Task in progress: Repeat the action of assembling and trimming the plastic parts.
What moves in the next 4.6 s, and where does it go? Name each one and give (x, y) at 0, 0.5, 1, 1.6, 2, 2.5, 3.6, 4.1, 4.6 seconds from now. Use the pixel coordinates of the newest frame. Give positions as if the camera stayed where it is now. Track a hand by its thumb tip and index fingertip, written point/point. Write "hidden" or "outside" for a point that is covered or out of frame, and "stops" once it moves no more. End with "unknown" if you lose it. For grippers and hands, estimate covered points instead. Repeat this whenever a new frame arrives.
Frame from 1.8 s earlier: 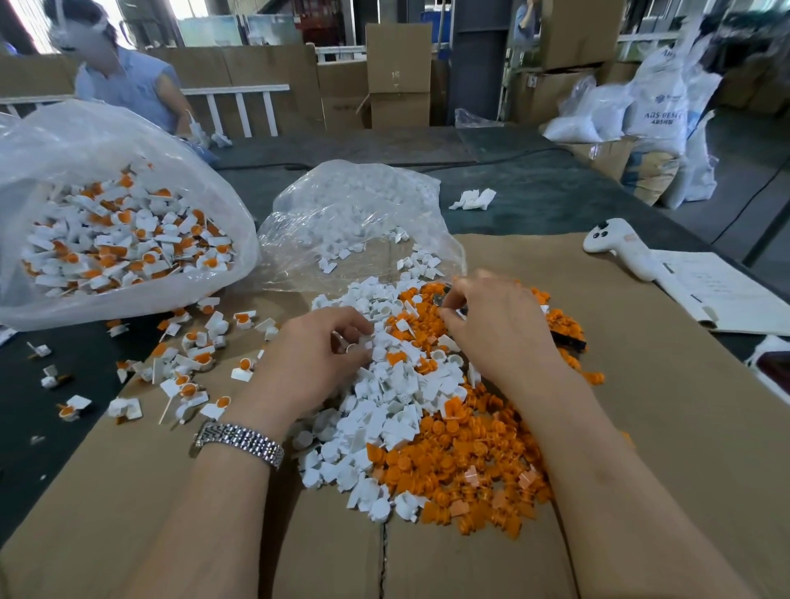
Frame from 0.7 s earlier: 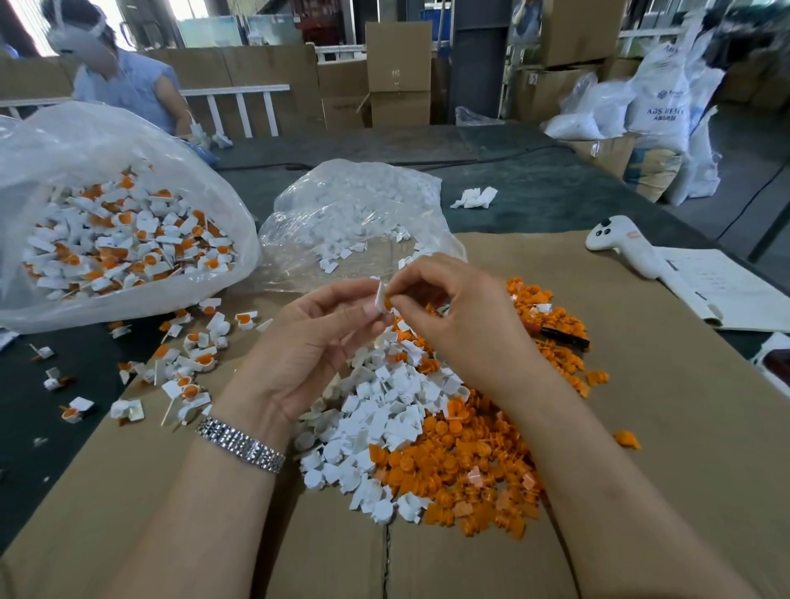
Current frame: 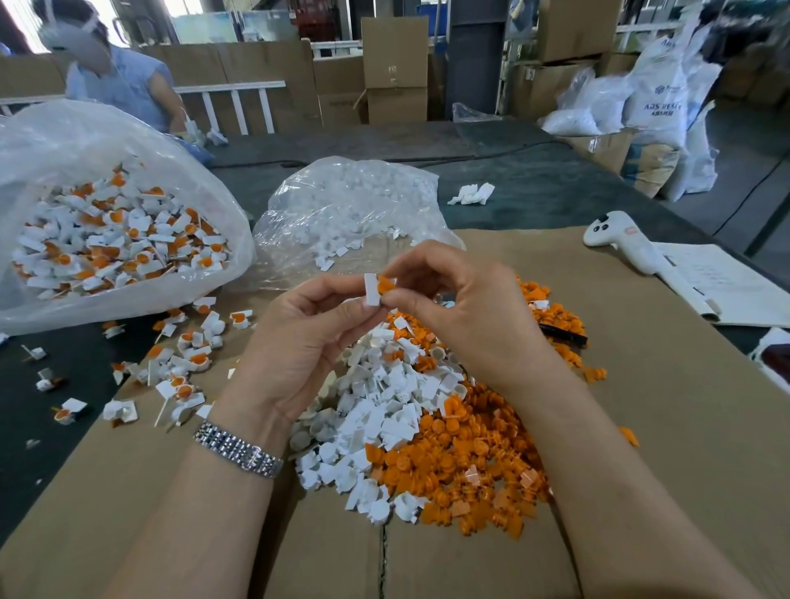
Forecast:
cutting pliers with red and black handles: (546, 330) (546, 330) (546, 330) (469, 306) (466, 316) (422, 294) (375, 295) (443, 300) (462, 311)
white plastic part: (372, 289) (375, 296) (375, 296) (363, 301) (357, 294) (342, 272) (343, 274) hidden hidden
orange plastic cap: (385, 285) (389, 297) (390, 301) (373, 301) (366, 292) (353, 272) (347, 266) hidden hidden
left hand: (370, 310)/(375, 285) (375, 313)/(380, 291) (381, 311)/(378, 303) (368, 307)/(364, 301) (361, 296)/(356, 289) (346, 274)/(347, 271) (338, 272)/(343, 276) (249, 290)/(238, 268) (319, 345)/(310, 349)
right hand: (389, 296)/(384, 277) (386, 310)/(391, 290) (388, 313)/(388, 295) (437, 312)/(456, 285) (457, 333)/(490, 314) (411, 310)/(443, 338) (359, 298)/(394, 333) (424, 309)/(466, 319) (443, 327)/(485, 303)

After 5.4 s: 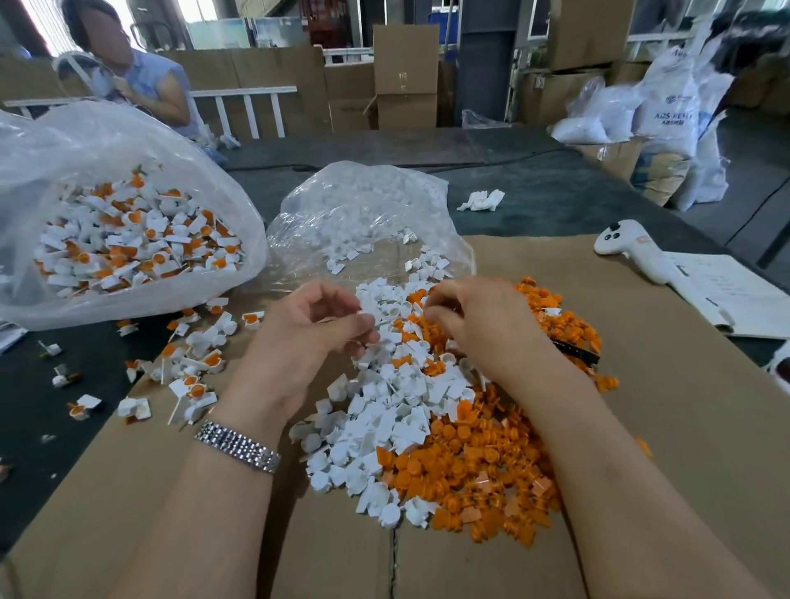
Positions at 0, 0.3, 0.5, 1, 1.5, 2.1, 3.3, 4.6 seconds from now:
cutting pliers with red and black handles: (562, 347) (562, 347) (562, 347) (562, 347) (562, 347) (562, 347) (418, 300) (468, 303)
white plastic part: hidden (372, 316) (377, 305) (378, 301) (387, 299) (381, 294) (357, 279) hidden
orange plastic cap: hidden (398, 300) (387, 308) (391, 300) (396, 293) (392, 294) (367, 275) hidden
left hand: (368, 324)/(358, 308) (374, 313)/(372, 291) (381, 312)/(376, 295) (380, 318)/(393, 292) (388, 306)/(392, 287) (381, 297)/(383, 292) (367, 283)/(364, 281) (323, 311)/(325, 298)
right hand: (424, 305)/(424, 307) (409, 299)/(407, 291) (398, 306)/(394, 297) (403, 297)/(398, 287) (403, 299)/(398, 284) (395, 304)/(391, 281) (394, 311)/(431, 340) (446, 308)/(487, 303)

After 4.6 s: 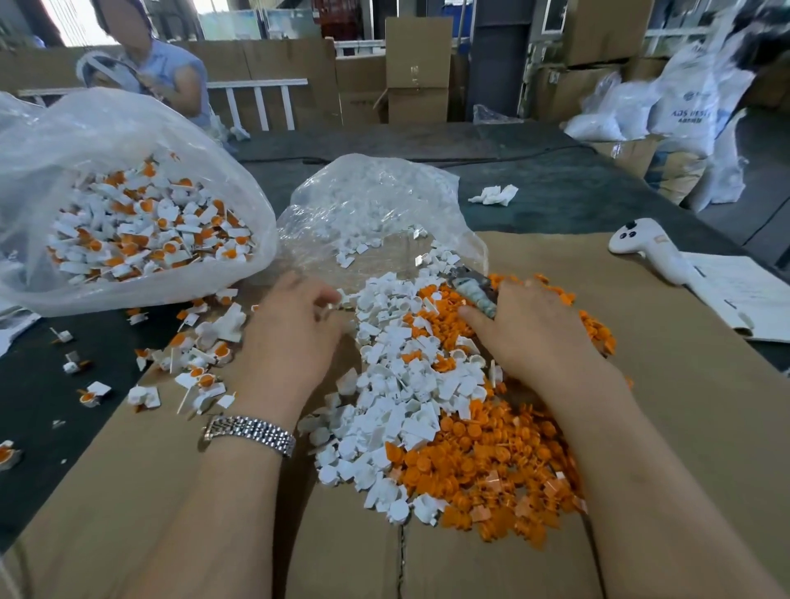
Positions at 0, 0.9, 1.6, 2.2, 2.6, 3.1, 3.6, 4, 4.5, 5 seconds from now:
cutting pliers with red and black handles: (481, 299) (544, 331) (544, 331) (544, 331) (544, 331) (544, 331) (544, 331) (544, 331) (486, 321) (489, 287)
white plastic part: hidden hidden (387, 297) (395, 303) (396, 298) (400, 297) (394, 290) (387, 296) (381, 291) (372, 280)
orange plastic cap: hidden hidden hidden (404, 291) (406, 289) (410, 290) (405, 293) (399, 297) (390, 291) (380, 279)
left hand: (333, 304)/(336, 292) (367, 301)/(361, 293) (383, 309)/(393, 293) (389, 309)/(404, 289) (388, 299)/(389, 282) (390, 295)/(396, 284) (396, 301)/(390, 293) (396, 307)/(387, 301) (388, 301)/(383, 290) (380, 285)/(377, 282)
right hand: (458, 304)/(499, 300) (443, 341)/(438, 335) (447, 292)/(445, 290) (414, 287)/(412, 286) (407, 291)/(417, 301) (408, 292)/(420, 305) (399, 297)/(411, 302) (391, 300)/(408, 308) (466, 329)/(507, 334) (472, 298)/(488, 313)

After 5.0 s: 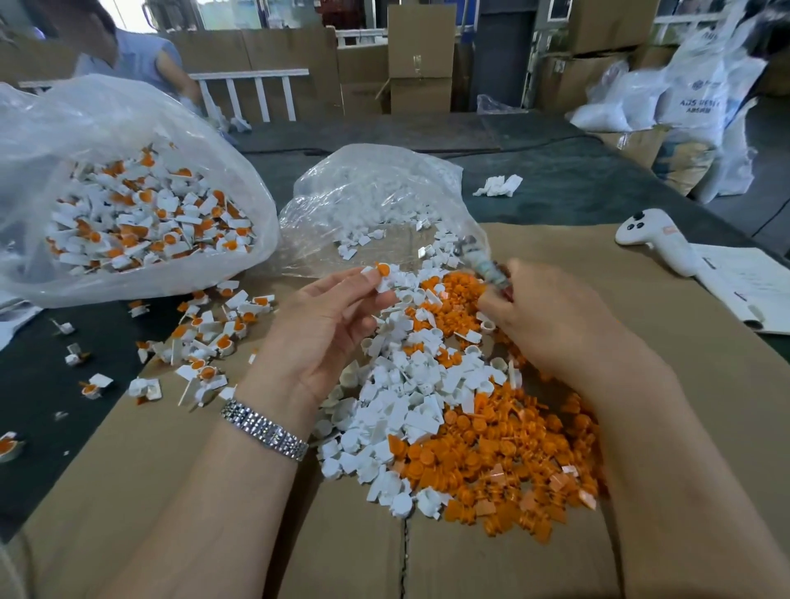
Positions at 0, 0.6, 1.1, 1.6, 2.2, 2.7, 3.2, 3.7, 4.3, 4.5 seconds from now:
cutting pliers with red and black handles: (494, 277) (449, 296) (447, 296) (484, 276) (584, 341) stops
white plastic part: (374, 270) (387, 270) (387, 276) (391, 274) (396, 292) (397, 300) (372, 298) hidden hidden hidden
orange plastic cap: (383, 269) (396, 268) (396, 272) (399, 271) (403, 290) (403, 296) (377, 296) hidden hidden hidden
left hand: (382, 276)/(379, 273) (393, 275)/(389, 271) (388, 282)/(388, 281) (387, 272)/(388, 273) (386, 282)/(387, 294) (389, 287)/(391, 299) (359, 283)/(363, 297) (329, 297)/(330, 292) (373, 313)/(366, 318) (377, 325)/(376, 323)
right hand: (476, 289)/(493, 305) (422, 305)/(460, 333) (413, 298)/(446, 326) (454, 282)/(481, 295) (397, 299)/(408, 292) (406, 298)/(406, 297) (488, 272)/(469, 268) (439, 331)/(435, 330) (451, 291)/(454, 289) (448, 285)/(450, 276)

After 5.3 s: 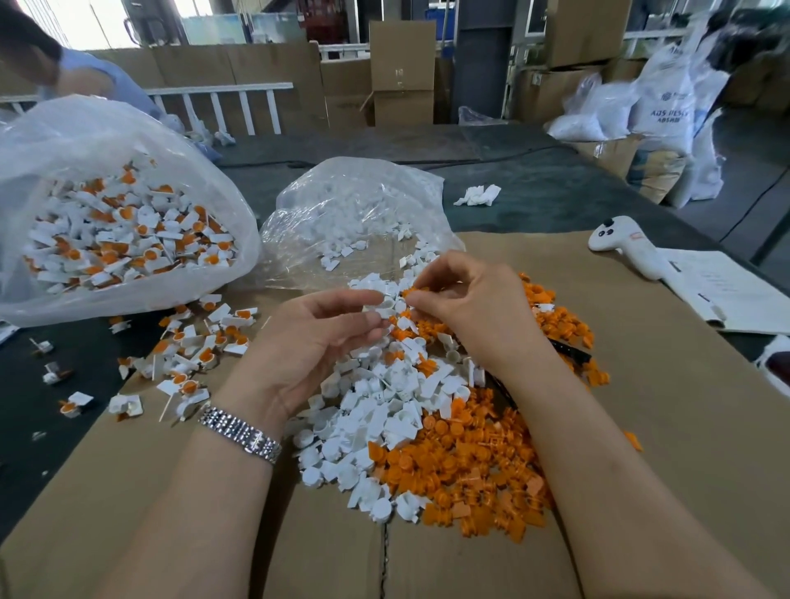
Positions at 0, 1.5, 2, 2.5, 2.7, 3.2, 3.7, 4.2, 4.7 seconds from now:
cutting pliers with red and black handles: (557, 346) (557, 346) (557, 346) (466, 323) (465, 286) (405, 288) (379, 288) (439, 297) (512, 329)
white plastic part: (380, 314) (376, 294) (379, 305) (360, 288) (358, 284) (351, 275) (347, 282) (360, 288) hidden
orange plastic cap: (407, 294) (390, 291) (385, 305) (368, 289) (368, 284) (361, 274) (355, 275) (367, 284) hidden
left hand: (373, 324)/(381, 305) (378, 300)/(384, 283) (379, 312)/(374, 307) (366, 293)/(359, 286) (364, 286)/(358, 281) (357, 277)/(358, 275) (354, 284)/(351, 283) (342, 291)/(350, 291) (287, 311)/(289, 305)
right hand: (410, 297)/(416, 288) (395, 301)/(389, 282) (390, 311)/(393, 289) (455, 343)/(491, 336) (461, 303)/(476, 314) (396, 307)/(432, 333) (373, 308)/(408, 331) (420, 305)/(456, 301) (473, 329)/(516, 306)

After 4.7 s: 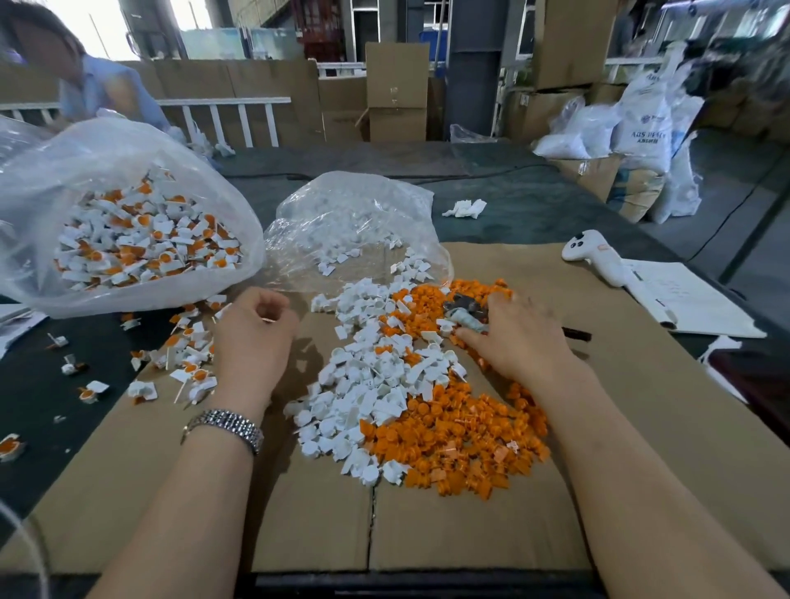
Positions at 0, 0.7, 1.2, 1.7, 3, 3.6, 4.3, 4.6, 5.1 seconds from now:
cutting pliers with red and black handles: (476, 317) (557, 347) (557, 347) (557, 347) (557, 347) (557, 347) (557, 347) (557, 347) (492, 324)
white plastic part: hidden hidden hidden (374, 349) (389, 371) (380, 368) (387, 372) (389, 375) (382, 356)
orange plastic cap: hidden hidden hidden hidden hidden (392, 378) (400, 375) (401, 376) (392, 358)
left hand: (288, 309)/(291, 303) (371, 366)/(378, 355) (378, 356)/(376, 351) (374, 344)/(366, 348) (404, 386)/(398, 357) (386, 370)/(391, 366) (398, 386)/(389, 373) (401, 385)/(391, 378) (392, 362)/(381, 354)
right hand: (454, 327)/(493, 307) (470, 376)/(466, 368) (453, 339)/(449, 333) (418, 344)/(420, 340) (403, 359)/(401, 359) (394, 385)/(388, 365) (404, 385)/(402, 365) (402, 386)/(403, 366) (478, 343)/(511, 330)

